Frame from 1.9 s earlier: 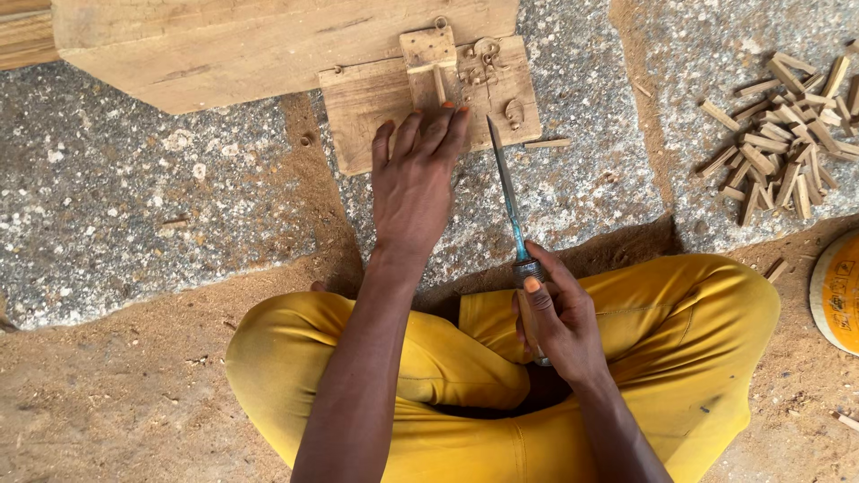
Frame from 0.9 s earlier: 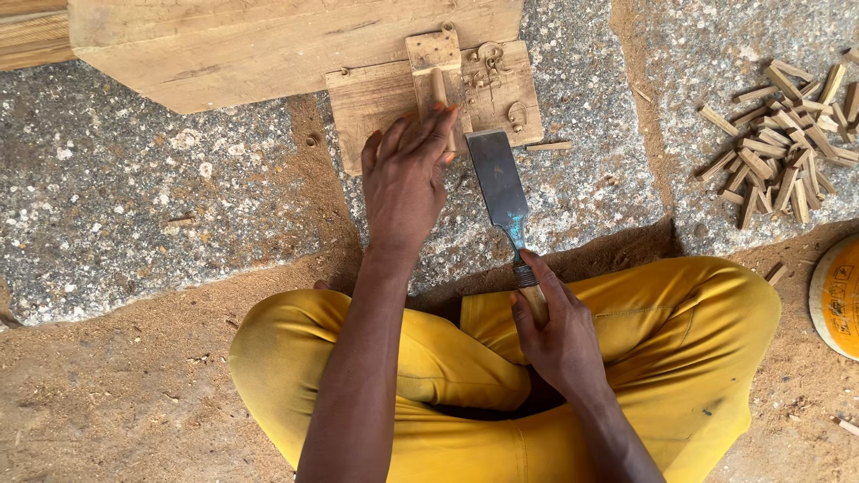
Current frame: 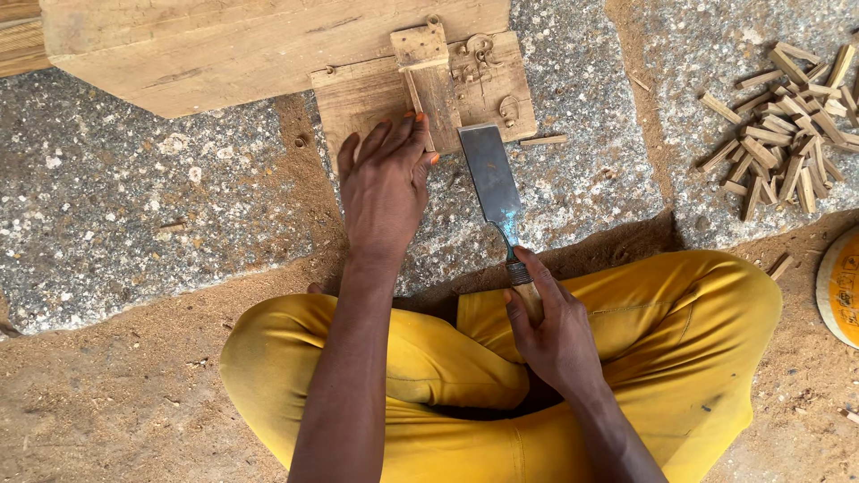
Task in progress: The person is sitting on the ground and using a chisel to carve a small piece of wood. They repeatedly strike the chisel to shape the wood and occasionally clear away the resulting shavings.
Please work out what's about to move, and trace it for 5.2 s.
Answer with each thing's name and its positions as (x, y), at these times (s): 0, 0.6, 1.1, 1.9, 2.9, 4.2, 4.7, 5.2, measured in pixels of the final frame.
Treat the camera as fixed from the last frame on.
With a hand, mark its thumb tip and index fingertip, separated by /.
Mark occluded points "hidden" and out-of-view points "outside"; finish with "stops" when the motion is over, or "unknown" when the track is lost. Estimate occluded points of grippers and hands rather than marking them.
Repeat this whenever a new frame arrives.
wide chisel with wooden handle: (507, 228) (506, 229) (501, 243) (476, 250) (467, 247) (495, 193) (506, 242) (507, 244)
left hand: (427, 158)/(425, 123) (418, 155)/(435, 121) (406, 159)/(434, 120) (414, 166)/(432, 120) (419, 162)/(429, 108) (405, 166)/(397, 108) (399, 90)/(428, 54) (329, 126)/(338, 82)
right hand: (507, 296)/(519, 250) (506, 297)/(517, 251) (505, 311)/(513, 262) (482, 321)/(490, 273) (473, 320)/(476, 265) (482, 261)/(497, 222) (507, 310)/(522, 269) (505, 309)/(520, 270)

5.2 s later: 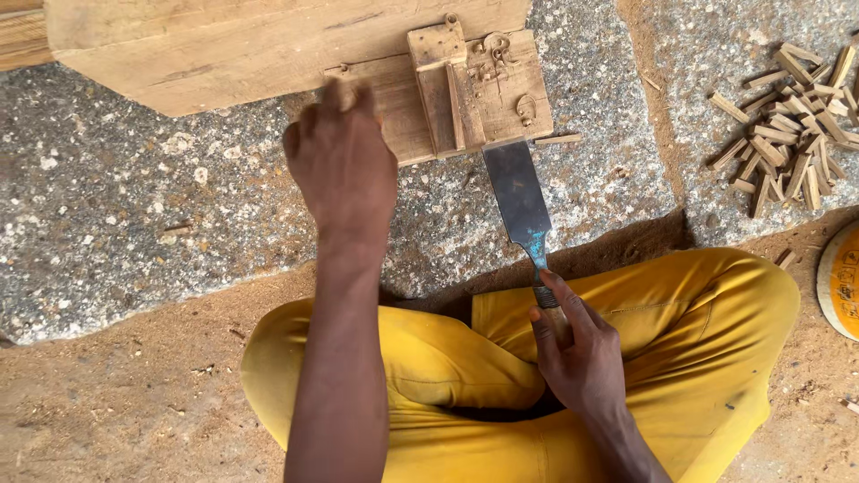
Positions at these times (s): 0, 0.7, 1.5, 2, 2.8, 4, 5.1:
small wooden stick: (454, 106) (450, 98) (446, 95) (443, 96) (443, 95) (434, 94) (444, 95)
left hand: (351, 126)/(362, 80) (439, 145)/(461, 124) (446, 149)/(456, 118) (441, 142)/(452, 120) (431, 150)/(453, 123) (427, 153)/(446, 119) (451, 147)/(453, 121)

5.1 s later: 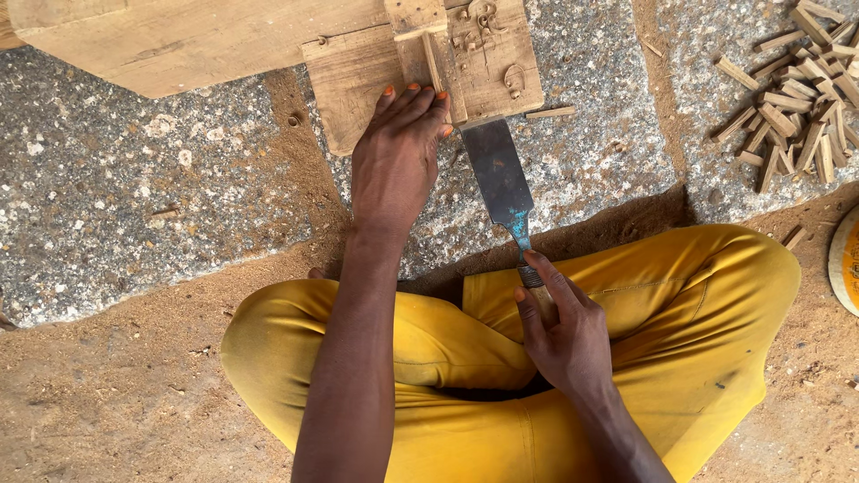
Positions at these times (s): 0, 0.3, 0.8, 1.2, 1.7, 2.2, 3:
wide chisel with wooden handle: (517, 227) (518, 226) (501, 232) (494, 227) (486, 229) (485, 229) (515, 232)
left hand: (439, 126)/(442, 99) (434, 125)/(440, 95) (415, 120)/(439, 97) (410, 128)/(438, 95) (419, 133)/(435, 93) (417, 134)/(434, 92) (432, 128)/(434, 90)
right hand: (518, 294)/(530, 253) (518, 294)/(531, 253) (508, 303)/(519, 258) (501, 299)/(511, 255) (495, 301)/(503, 254) (492, 303)/(502, 256) (516, 302)/(526, 260)

